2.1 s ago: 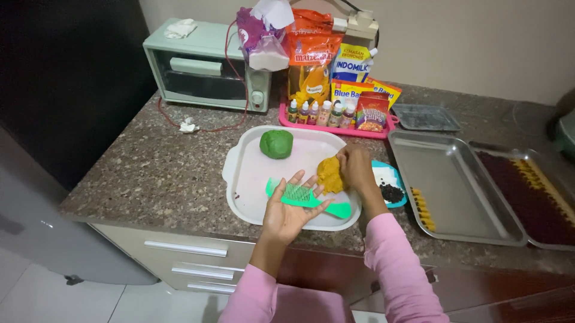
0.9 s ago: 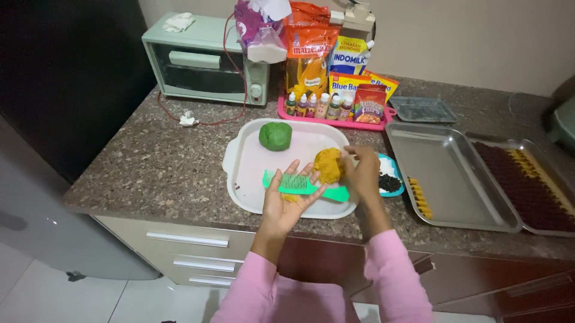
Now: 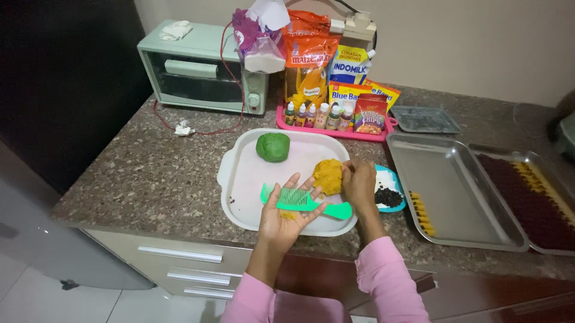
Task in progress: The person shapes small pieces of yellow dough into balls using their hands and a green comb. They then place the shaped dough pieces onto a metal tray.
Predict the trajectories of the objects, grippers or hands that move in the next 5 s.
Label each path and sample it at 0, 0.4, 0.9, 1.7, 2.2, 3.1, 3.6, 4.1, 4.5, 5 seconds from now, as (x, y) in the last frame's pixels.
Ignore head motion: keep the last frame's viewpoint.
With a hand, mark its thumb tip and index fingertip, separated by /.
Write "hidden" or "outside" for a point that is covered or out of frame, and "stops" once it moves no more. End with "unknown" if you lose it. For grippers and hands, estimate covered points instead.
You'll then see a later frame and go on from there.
green plastic comb: (304, 202) (304, 201) (296, 198) (299, 197) (301, 202) (283, 184) (284, 185) stops
small yellow dough piece: (287, 215) (289, 214) (285, 216) (286, 213) (281, 209) (271, 202) stops
left hand: (278, 183)/(299, 176) (278, 182)/(298, 175) (279, 185)/(298, 176) (281, 184)/(301, 177) (279, 186)/(300, 177) (255, 174)/(271, 160) (257, 174)/(273, 160) (259, 173)/(275, 161) (261, 173)/(278, 161) (265, 173)/(283, 162)
right hand: (342, 167)/(343, 167) (341, 172)/(341, 169) (289, 217)/(285, 211) (286, 218)/(283, 207) (285, 220)/(281, 213) (340, 179)/(343, 177) (336, 198)/(334, 196) (335, 204)/(330, 203) (306, 208)/(305, 201) (275, 210)/(276, 204)

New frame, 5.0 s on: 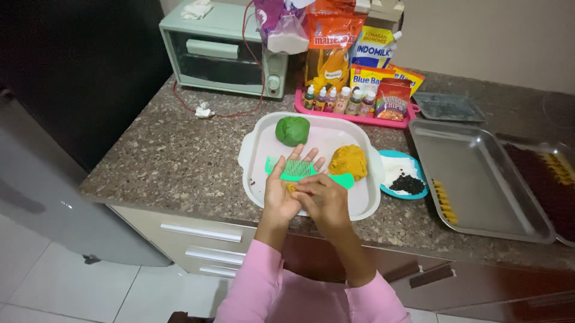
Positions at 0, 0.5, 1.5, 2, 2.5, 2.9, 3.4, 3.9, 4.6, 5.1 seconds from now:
green plastic comb: (305, 171) (304, 169) (311, 171) (284, 168) (290, 171) (314, 174) (286, 175) (291, 174) (304, 175) (306, 173)
left hand: (283, 157)/(301, 146) (281, 156)/(301, 146) (306, 168)/(290, 140) (264, 151)/(301, 141) (264, 153)/(300, 144) (270, 166)/(287, 148) (264, 154)/(306, 147) (267, 162)/(298, 153) (266, 157)/(299, 148) (268, 156)/(302, 147)
right hand: (293, 194)/(294, 188) (293, 189)/(285, 183) (249, 163)/(239, 129) (289, 170)/(288, 137) (295, 137)/(294, 110) (285, 147)/(285, 124) (291, 143)/(294, 123) (297, 157)/(298, 143) (291, 196)/(291, 187) (292, 194)/(290, 190)

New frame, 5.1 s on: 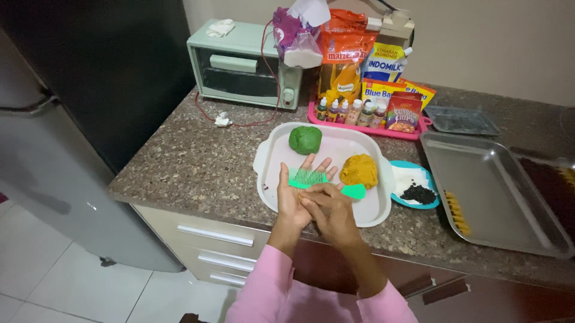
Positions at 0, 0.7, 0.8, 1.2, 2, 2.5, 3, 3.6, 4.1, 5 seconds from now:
green plastic comb: (317, 180) (324, 188) (332, 185) (305, 177) (301, 177) (303, 180) (352, 191) (316, 185) (306, 183) (309, 184)
small yellow dough piece: hidden hidden hidden (315, 201) (311, 199) (310, 201) (311, 191) (312, 178) (308, 176) hidden
left hand: (282, 163)/(314, 155) (296, 175)/(293, 151) (274, 159)/(295, 140) (285, 156)/(322, 152) (285, 155)/(320, 151) (284, 161)/(317, 157) (286, 151)/(323, 146) (303, 160)/(327, 155) (300, 162)/(323, 156) (301, 160)/(328, 159)
right hand: (303, 199)/(301, 195) (269, 175)/(269, 146) (275, 161)/(277, 135) (310, 162)/(307, 136) (304, 150)/(310, 129) (311, 154)/(318, 136) (300, 153)/(306, 134) (329, 147)/(329, 129) (308, 180)/(307, 173) (312, 135)/(315, 139)

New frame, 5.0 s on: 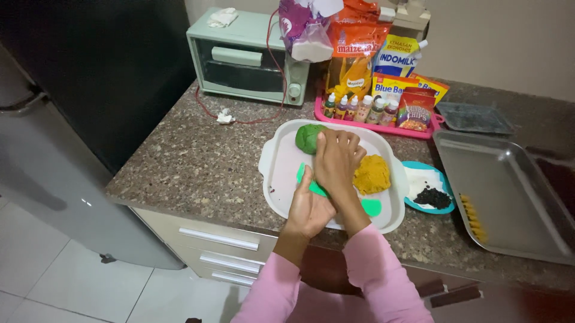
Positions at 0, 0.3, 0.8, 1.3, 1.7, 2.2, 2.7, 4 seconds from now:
green plastic comb: (318, 188) (322, 187) (328, 189) (346, 196) (354, 200) stops
small yellow dough piece: hidden hidden (328, 177) (338, 185) stops
left hand: (309, 162)/(338, 161) (312, 162)/(336, 161) (319, 166)/(338, 161) (329, 174)/(352, 169) stops
right hand: (321, 135)/(323, 138) (319, 130)/(323, 134) (330, 185)/(332, 175) (362, 194)/(365, 182) (441, 197)/(442, 189) (420, 198)/(419, 195) (420, 192)/(423, 192) (424, 192)/(424, 193)

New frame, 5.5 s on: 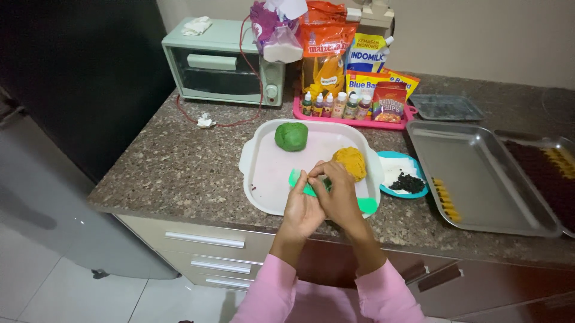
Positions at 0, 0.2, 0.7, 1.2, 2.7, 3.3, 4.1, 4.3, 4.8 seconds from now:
green plastic comb: (311, 188) (317, 192) (330, 190) (332, 189) (310, 189) (319, 189) (323, 185) stops
small yellow dough piece: hidden (312, 180) (315, 177) (316, 176) hidden (324, 174) (432, 175) stops
left hand: (301, 165)/(321, 167) (302, 166)/(324, 166) (303, 168)/(324, 161) (304, 168)/(324, 161) (301, 165)/(310, 176) (299, 168)/(324, 163) (290, 169)/(316, 158) (293, 168)/(319, 157) (294, 168)/(320, 158)
right hand: (309, 179)/(310, 177) (322, 175)/(322, 171) (410, 168)/(408, 166) (406, 168)/(405, 170) (307, 183)/(306, 174) (326, 178)/(328, 170) (435, 177)/(432, 174) stops

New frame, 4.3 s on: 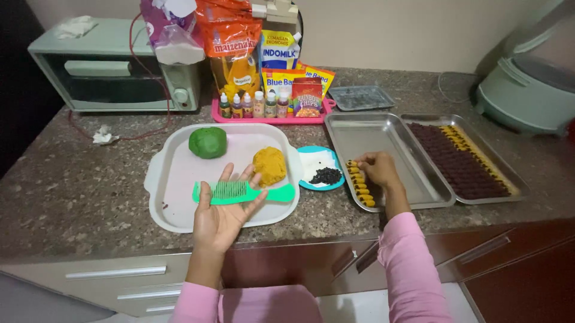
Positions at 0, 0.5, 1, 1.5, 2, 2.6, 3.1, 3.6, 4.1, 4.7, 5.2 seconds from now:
green plastic comb: (241, 193) (243, 192) (232, 192) (211, 189) stops
small yellow dough piece: hidden hidden hidden hidden hidden hidden (282, 173) (243, 192) (200, 214) stops
left hand: (201, 180)/(230, 164) (202, 181)/(232, 165) (193, 180)/(220, 165) (172, 183)/(196, 165) (170, 185)/(193, 166) (168, 186)/(191, 167) (168, 186)/(192, 167) (177, 183)/(201, 166) (171, 187)/(188, 167) stops
right hand: (356, 166)/(355, 162) (356, 166)/(352, 163) (335, 149)/(334, 150) (278, 173)/(282, 165) (275, 182)/(280, 173) (280, 178)/(281, 177) (280, 172)/(283, 168) (197, 217)/(194, 215) (280, 182)/(279, 181) (286, 191)/(284, 186) (286, 193)/(284, 193)

